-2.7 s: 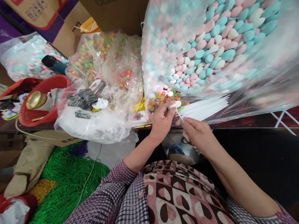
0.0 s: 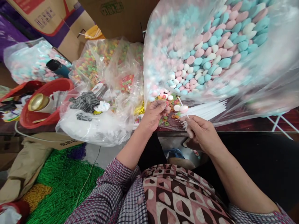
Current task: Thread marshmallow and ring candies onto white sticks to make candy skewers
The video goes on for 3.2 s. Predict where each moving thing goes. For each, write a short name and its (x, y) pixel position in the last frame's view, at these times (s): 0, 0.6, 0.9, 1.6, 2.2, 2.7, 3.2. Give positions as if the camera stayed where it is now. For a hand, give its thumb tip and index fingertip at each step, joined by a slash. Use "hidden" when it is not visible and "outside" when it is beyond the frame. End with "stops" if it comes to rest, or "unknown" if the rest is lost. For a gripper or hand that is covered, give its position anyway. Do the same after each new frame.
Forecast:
white stick: (185, 111) (185, 113) (183, 115) (178, 120) (185, 111) (177, 119) (177, 120)
pink marshmallow: (184, 109) (183, 111) (181, 112) (176, 117) (185, 110) (175, 117) (174, 117)
red ring candy: (165, 104) (172, 111) (168, 108) (170, 109) (183, 105) (173, 112) (172, 113)
left hand: (168, 102)/(165, 104) (173, 110)/(171, 110) (171, 108)/(167, 109) (172, 106)/(168, 107) (166, 123)/(169, 122) (166, 102)/(162, 103) (168, 103)/(164, 105)
right hand: (185, 117)/(179, 120) (185, 119)/(179, 121) (183, 119)/(177, 122) (179, 124)/(175, 129) (185, 116)/(181, 121) (178, 123)/(174, 127) (178, 123)/(173, 127)

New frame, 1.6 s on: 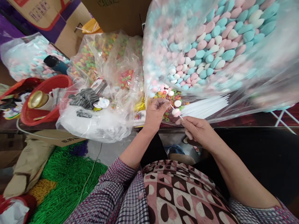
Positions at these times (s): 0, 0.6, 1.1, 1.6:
white stick: (179, 116) (186, 107) (177, 115) (178, 115)
pink marshmallow: (176, 113) (185, 105) (176, 112) (175, 112)
red ring candy: (170, 105) (184, 100) (173, 108) (173, 109)
left hand: (173, 102)/(168, 103) (166, 119)/(169, 118) (166, 97)/(163, 98) (168, 98)/(164, 100)
right hand: (180, 119)/(176, 125) (186, 112)/(181, 117) (179, 119)/(174, 123) (179, 119)/(173, 123)

